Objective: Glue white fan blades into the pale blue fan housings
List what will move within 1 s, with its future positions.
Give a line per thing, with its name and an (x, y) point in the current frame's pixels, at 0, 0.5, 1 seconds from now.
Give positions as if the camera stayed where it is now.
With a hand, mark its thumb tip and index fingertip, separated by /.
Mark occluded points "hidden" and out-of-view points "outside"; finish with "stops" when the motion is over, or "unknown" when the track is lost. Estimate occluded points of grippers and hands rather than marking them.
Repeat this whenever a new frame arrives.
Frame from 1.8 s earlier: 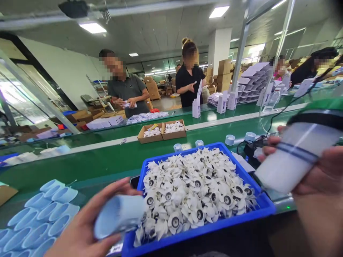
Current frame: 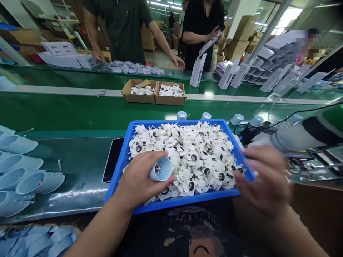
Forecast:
right hand: (220, 168)/(213, 159) (206, 164)/(205, 166) (212, 166)/(204, 164)

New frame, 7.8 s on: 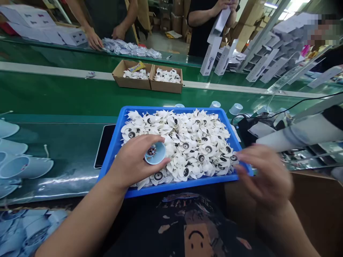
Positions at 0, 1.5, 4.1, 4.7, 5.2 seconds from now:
white glue bottle with green lid: (305, 134) (305, 134) (306, 137) (328, 132) outside
pale blue fan housing: (155, 152) (185, 173) hidden hidden hidden
left hand: (169, 159)/(163, 142) (190, 186)/(191, 155) unknown
right hand: (235, 163)/(228, 158) (215, 174)/(208, 162) (281, 142)/(310, 133) unknown

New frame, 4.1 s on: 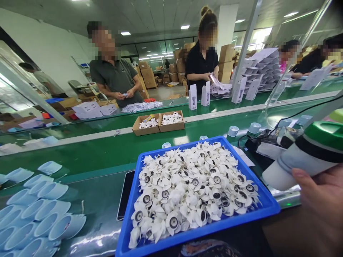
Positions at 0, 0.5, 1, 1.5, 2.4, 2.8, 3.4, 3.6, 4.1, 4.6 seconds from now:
white glue bottle with green lid: (305, 156) (302, 151) (298, 145) (271, 143) (292, 159) (300, 165) stops
pale blue fan housing: hidden hidden (137, 242) (220, 223) (158, 191) (164, 193) (167, 194) (167, 194) (189, 216) (203, 223)
white fan blade: hidden hidden hidden hidden hidden hidden (229, 211) (230, 207) (223, 206) hidden

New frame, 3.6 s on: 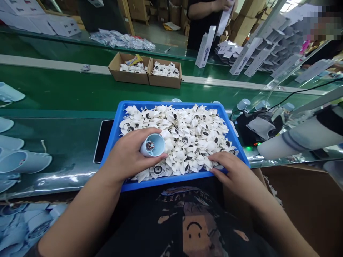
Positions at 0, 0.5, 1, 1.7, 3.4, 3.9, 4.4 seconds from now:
white glue bottle with green lid: (304, 138) (304, 138) (304, 138) (304, 138) (292, 135) (298, 142) outside
pale blue fan housing: (153, 146) (177, 165) (188, 172) hidden hidden hidden hidden
left hand: (166, 156)/(161, 133) (182, 175)/(177, 144) (192, 177)/(200, 160) (163, 94)/(156, 90) unknown
right hand: (213, 166)/(207, 159) (219, 165)/(209, 153) (195, 169)/(192, 172) (234, 177)/(230, 173) (271, 139)/(297, 127) (283, 143)/(283, 137) outside/(328, 106)

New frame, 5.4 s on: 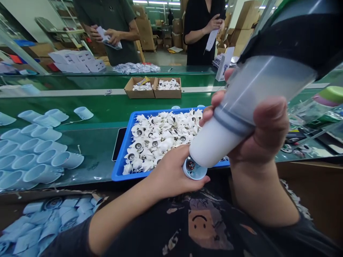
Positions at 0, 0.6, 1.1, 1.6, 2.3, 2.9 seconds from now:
white glue bottle with green lid: hidden (273, 112) (267, 106) stops
pale blue fan housing: (195, 168) (167, 151) (151, 147) (152, 149) (175, 154) (177, 129)
white fan blade: hidden hidden hidden (215, 147) (202, 147) hidden
left hand: (205, 178)/(200, 161) (176, 158)/(173, 141) (163, 151)/(156, 139) (163, 153)/(157, 140) (178, 164)/(176, 141) (181, 135)/(180, 118)
right hand: (266, 100)/(234, 103) (298, 104)/(287, 79) (213, 143)/(206, 135) (214, 145)/(215, 142) (205, 147)/(199, 147) (204, 150)/(201, 142)

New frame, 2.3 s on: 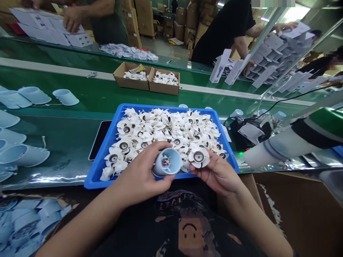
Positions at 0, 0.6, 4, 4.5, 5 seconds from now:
white glue bottle with green lid: (289, 144) (289, 144) (308, 146) (285, 137) (291, 137)
pale blue fan housing: (168, 162) (173, 133) hidden hidden hidden
pale blue fan housing: hidden hidden (97, 196) (195, 195) (180, 174)
left hand: (170, 173)/(171, 148) (177, 140)/(177, 120) (118, 192)/(119, 168) (208, 206)/(202, 182) (188, 185)/(186, 160)
right hand: (204, 158)/(195, 155) (201, 160)/(199, 152) outside/(303, 113) unknown

